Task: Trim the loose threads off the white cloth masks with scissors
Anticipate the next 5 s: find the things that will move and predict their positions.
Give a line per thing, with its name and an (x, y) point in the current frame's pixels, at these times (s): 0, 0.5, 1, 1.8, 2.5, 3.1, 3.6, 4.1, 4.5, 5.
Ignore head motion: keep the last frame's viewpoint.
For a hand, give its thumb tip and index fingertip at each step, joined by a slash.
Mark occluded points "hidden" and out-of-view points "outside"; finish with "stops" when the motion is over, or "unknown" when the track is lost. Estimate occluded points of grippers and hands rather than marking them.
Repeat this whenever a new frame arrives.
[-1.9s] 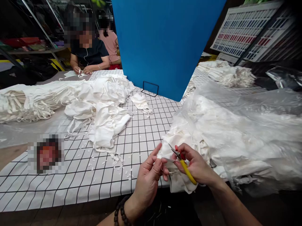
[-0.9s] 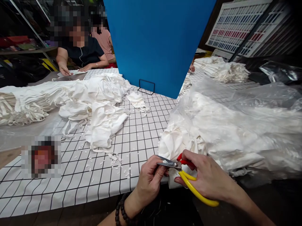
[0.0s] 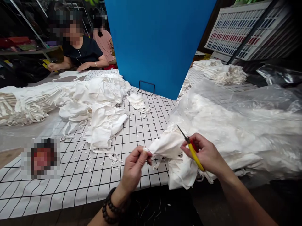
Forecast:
yellow and red handled scissors: (190, 146) (155, 130) (151, 140) (142, 158) (158, 163) (156, 167) (155, 168) (171, 156) (201, 151) (203, 157)
white cloth mask: (167, 144) (137, 157) (135, 157) (123, 155) (126, 153) (124, 153) (124, 153) (137, 156) (109, 120) (104, 120)
left hand: (146, 153)/(150, 156) (94, 144)/(100, 146) (125, 152)/(129, 153) (136, 162)/(142, 167) (136, 160)/(140, 165) (137, 162)/(141, 169) (138, 165)/(141, 171) (138, 163)/(136, 152) (111, 114)/(106, 103) (163, 130)/(159, 133)
right hand: (181, 150)/(188, 147) (154, 135)/(157, 131) (151, 144)/(152, 140) (135, 162)/(142, 152) (150, 173)/(157, 159) (149, 174)/(156, 163) (149, 176)/(156, 164) (162, 161)/(172, 156) (188, 151)/(198, 151) (191, 156)/(200, 156)

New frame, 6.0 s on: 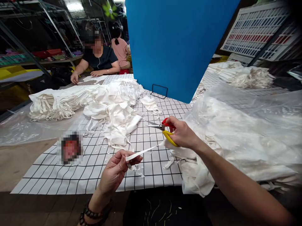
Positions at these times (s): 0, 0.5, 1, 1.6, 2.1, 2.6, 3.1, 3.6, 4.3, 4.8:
yellow and red handled scissors: (166, 130) (169, 131) (158, 105) (170, 133) (182, 135) (188, 144) (198, 160) (192, 166) (190, 167) (194, 138)
white cloth mask: (175, 146) (180, 147) (165, 129) (166, 144) (170, 143) (175, 145) (180, 147) (178, 147) (176, 146) (176, 155)
left hand: (126, 156)/(129, 159) (123, 156)/(126, 159) (98, 140)/(102, 138) (155, 151)/(160, 151) (165, 148)/(170, 152) (172, 155)/(174, 159) (171, 154)/(175, 156) (173, 160)/(177, 164) (172, 161)/(175, 165) (179, 183)/(181, 189)
right hand: (164, 136)/(164, 129) (172, 144)/(168, 140) (154, 115)/(157, 106) (166, 136)/(169, 129) (177, 136)/(179, 131) (183, 145)/(187, 141) (190, 163)/(197, 157) (184, 171)/(192, 161) (185, 170)/(192, 163) (184, 141)/(193, 140)

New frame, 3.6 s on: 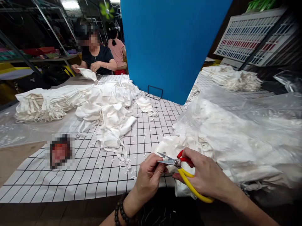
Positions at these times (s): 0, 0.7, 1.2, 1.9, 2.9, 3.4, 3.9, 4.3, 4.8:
yellow and red handled scissors: (183, 168) (182, 170) (186, 140) (175, 174) (169, 122) (171, 163) (173, 168) (159, 154) (170, 162)
white cloth mask: (169, 149) (168, 149) (169, 158) (137, 164) (119, 134) (141, 142) (140, 144) (138, 142) (138, 141)
left hand: (164, 163)/(169, 167) (163, 164)/(167, 169) (169, 187)/(172, 193) (109, 132)/(110, 137) (106, 85)/(105, 92) (143, 146)/(148, 165) (154, 163)/(158, 167) (146, 164)/(150, 167) (146, 160)/(151, 163)
right hand: (176, 174)/(184, 164) (177, 173)/(184, 166) (177, 144)/(186, 142) (167, 185)/(171, 174) (158, 128)/(162, 125) (160, 161)/(163, 164) (162, 167)/(169, 162) (149, 154)/(156, 150) (165, 168)/(170, 158)

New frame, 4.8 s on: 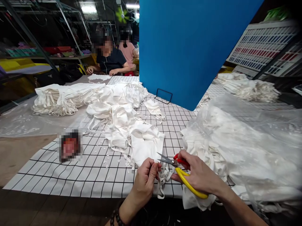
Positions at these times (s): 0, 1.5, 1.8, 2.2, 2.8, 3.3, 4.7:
yellow and red handled scissors: (181, 169) (179, 175) (198, 158) (219, 160) (180, 153) (171, 130) (190, 179)
white cloth mask: (147, 143) (148, 144) (145, 137) (137, 132) stops
white cloth mask: hidden (194, 144) (194, 144) (194, 153) (187, 167) (170, 144) (178, 152)
left hand: (156, 164)/(161, 168) (161, 169)/(165, 175) (139, 135)/(141, 140) (181, 162)/(178, 156) (174, 175)/(166, 180) (157, 157)/(161, 160) (168, 169)/(172, 169)
right hand: (175, 176)/(181, 165) (173, 178)/(183, 173) (186, 159)/(196, 158) (206, 159)/(218, 161) (180, 158)/(179, 152) (169, 132)/(171, 126) (181, 181)/(190, 173)

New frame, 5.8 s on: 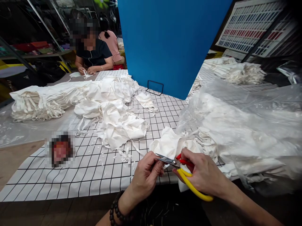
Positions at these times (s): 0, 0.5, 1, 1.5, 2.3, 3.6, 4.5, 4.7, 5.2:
yellow and red handled scissors: (183, 169) (189, 157) (175, 137) (177, 171) (176, 148) (183, 167) (216, 144) (219, 147) (208, 129)
white cloth mask: (167, 141) (165, 145) (151, 143) (147, 146) (149, 144) (150, 145) (141, 136) (138, 133) (126, 128)
white cloth mask: (187, 182) (187, 182) (187, 182) (187, 182) (187, 182) (187, 182) (187, 182) (187, 182) (199, 155)
left hand: (161, 162)/(165, 167) (151, 158)/(154, 162) (122, 144)/(121, 144) (166, 149)/(176, 164) (161, 155)/(164, 158) (164, 159)/(168, 163) (121, 111)/(123, 114) (137, 115)/(132, 114) (173, 137)/(173, 137)
right hand: (176, 169)/(187, 167) (180, 159)/(188, 156) (174, 139)/(173, 136) (180, 165)/(174, 166) (165, 149)/(173, 144) (177, 168)/(185, 163) (202, 146)/(212, 145) (207, 147)/(217, 146) (198, 128)/(203, 124)

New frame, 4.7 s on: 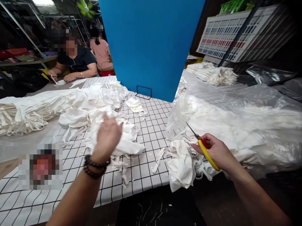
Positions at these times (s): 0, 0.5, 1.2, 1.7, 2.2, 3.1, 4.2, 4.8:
yellow and red handled scissors: (202, 144) (191, 129) (180, 132) (188, 125) (167, 142) (177, 166) (172, 163) (170, 168)
white cloth mask: (124, 139) (109, 137) stops
white cloth mask: (180, 166) (179, 155) (154, 136) (162, 142) (144, 152) (145, 146) (141, 148) (141, 148)
left hand: (125, 121)/(120, 120) (162, 139)/(162, 140) (148, 112)/(150, 113) (158, 130)/(155, 126) (126, 148)/(118, 140) (155, 155)/(158, 156) (148, 162)/(152, 167) (151, 166)/(155, 170)
right hand: (191, 146)/(201, 144) (182, 129)/(187, 125) (165, 138)/(168, 130) (175, 130)/(181, 124) (165, 144)/(167, 140) (166, 162)/(170, 155) (167, 170)/(171, 160) (166, 173)/(171, 164)

